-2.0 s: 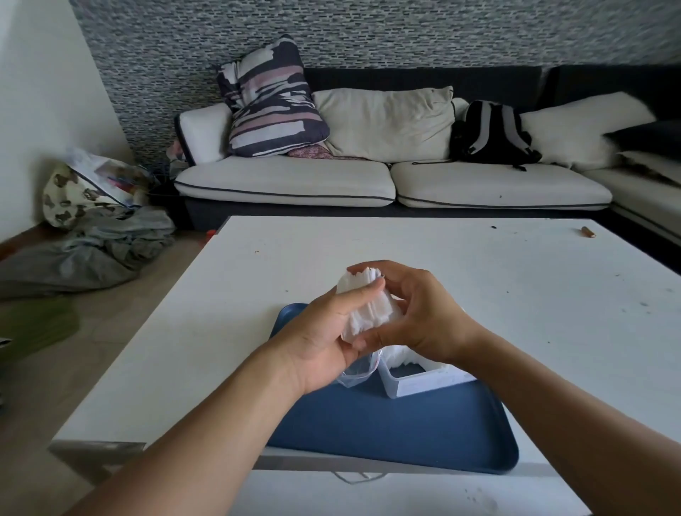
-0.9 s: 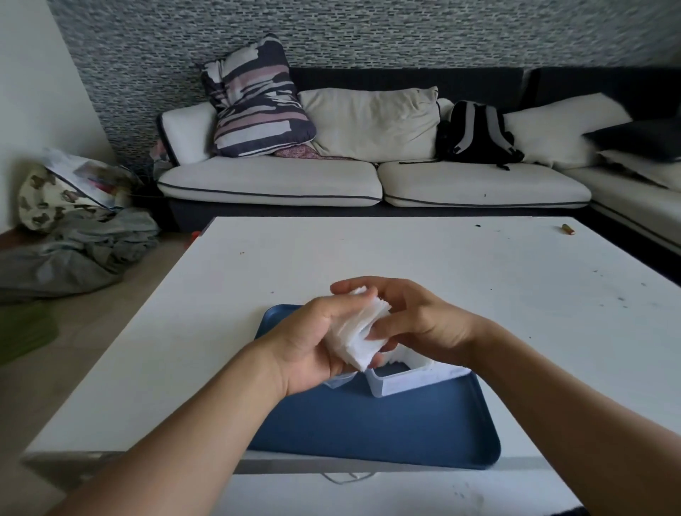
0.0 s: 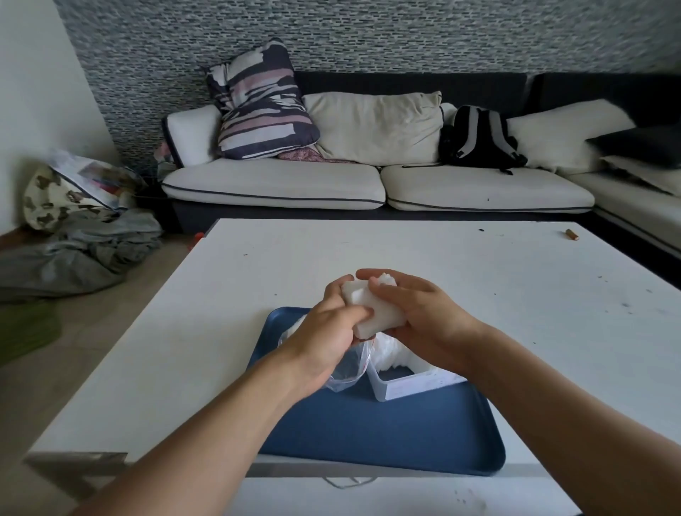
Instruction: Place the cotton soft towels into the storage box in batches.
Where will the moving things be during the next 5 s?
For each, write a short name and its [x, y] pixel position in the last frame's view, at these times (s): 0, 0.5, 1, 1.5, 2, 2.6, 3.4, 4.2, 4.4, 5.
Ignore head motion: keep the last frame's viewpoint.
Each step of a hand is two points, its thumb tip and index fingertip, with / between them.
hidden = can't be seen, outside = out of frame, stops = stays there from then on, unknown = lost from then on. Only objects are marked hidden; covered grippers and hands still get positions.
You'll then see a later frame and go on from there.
stack of white cotton pads: [373, 305] [388, 312] [412, 346] [402, 356] [416, 368] hidden hidden hidden hidden hidden
stack of white cotton pads: [292, 332] [292, 332] [292, 332] [292, 332] [292, 332] [292, 332] [299, 336] [317, 328] [336, 318] [380, 277]
clear plastic bag: [335, 367] [335, 367] [335, 367] [335, 367] [335, 367] [335, 367] [294, 348] [304, 331] [300, 321] [299, 347]
left hand: [363, 310]/[370, 280] [376, 298]/[366, 273] [397, 325]/[383, 309] [390, 385]/[375, 396] [389, 383]/[372, 400] [379, 382]/[377, 389] [290, 325]/[298, 340] [294, 306]/[305, 313] [262, 298]/[276, 307] [272, 319]/[254, 339]
right hand: [372, 278]/[354, 284] [383, 300]/[376, 309] [407, 332]/[428, 343] [402, 372]/[419, 356] [386, 356]/[424, 358] [398, 368]/[391, 377] [329, 357]/[320, 355] [324, 347]/[324, 333] [331, 331]/[347, 317] [381, 268]/[356, 263]

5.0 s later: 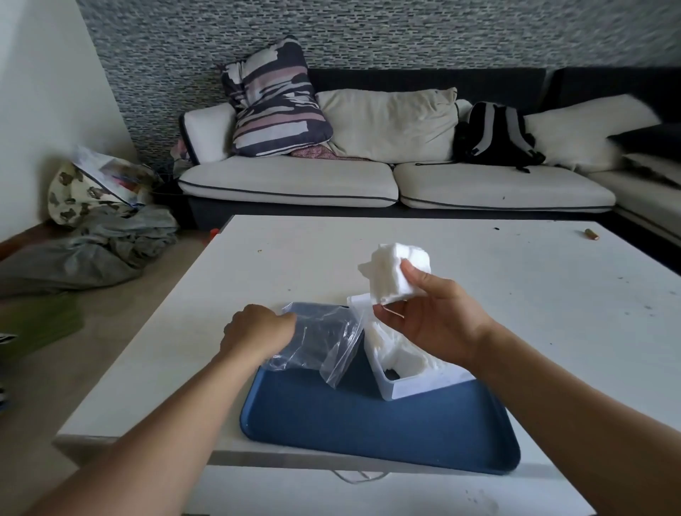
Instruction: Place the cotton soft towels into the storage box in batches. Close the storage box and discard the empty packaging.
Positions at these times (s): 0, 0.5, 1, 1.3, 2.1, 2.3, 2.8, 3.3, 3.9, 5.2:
stack of white cotton pads: [398, 272] [387, 276] [395, 262] [377, 280] [373, 297] [371, 296] [372, 290] [409, 326] [393, 343] [377, 346]
clear plastic bag: [315, 340] [299, 323] stops
white plastic storage box with hinged lid: [417, 363] [417, 363] [417, 363] [417, 363] [417, 363] [417, 363] [417, 363] [417, 363] [432, 355] [419, 360]
left hand: [287, 313]/[270, 333] [354, 274]/[366, 273] [332, 283]/[344, 279] [346, 283]/[360, 280] [370, 278]/[379, 276] [377, 280]/[373, 272] [361, 292]/[365, 265] [363, 313]/[356, 300] [380, 362]/[385, 376] [361, 349]/[361, 366]
right hand: [398, 264]/[372, 259] [387, 270]/[366, 272] [398, 258]/[387, 263] [381, 276]/[367, 279] [374, 269]/[361, 274] [380, 258]/[356, 282] [368, 272]/[354, 290] [390, 313]/[407, 321] [396, 359]/[413, 355] [366, 359]/[387, 370]

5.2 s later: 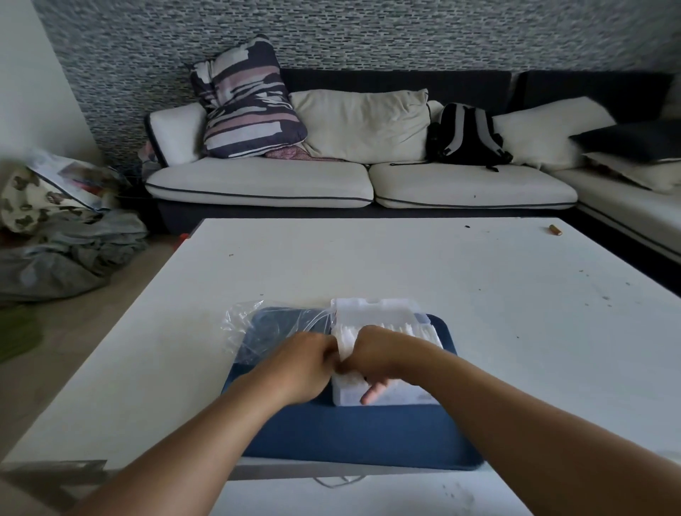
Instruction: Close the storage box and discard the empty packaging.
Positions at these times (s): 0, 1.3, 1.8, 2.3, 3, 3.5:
clear plastic bag: [275, 330] [275, 330] [275, 330] [275, 330] [275, 330] [306, 282]
white plastic storage box with hinged lid: [387, 362] [383, 363] [385, 360] [391, 363] [384, 355] [377, 352]
left hand: [331, 353]/[332, 370] [379, 352]/[374, 316] [340, 296]/[334, 304] [367, 295]/[371, 316] [380, 342]/[375, 313] [273, 279]/[283, 247]
right hand: [336, 363]/[358, 373] [382, 335]/[374, 314] [430, 331]/[422, 336] [412, 298]/[409, 323] [386, 328]/[384, 307] [336, 274]/[333, 286]

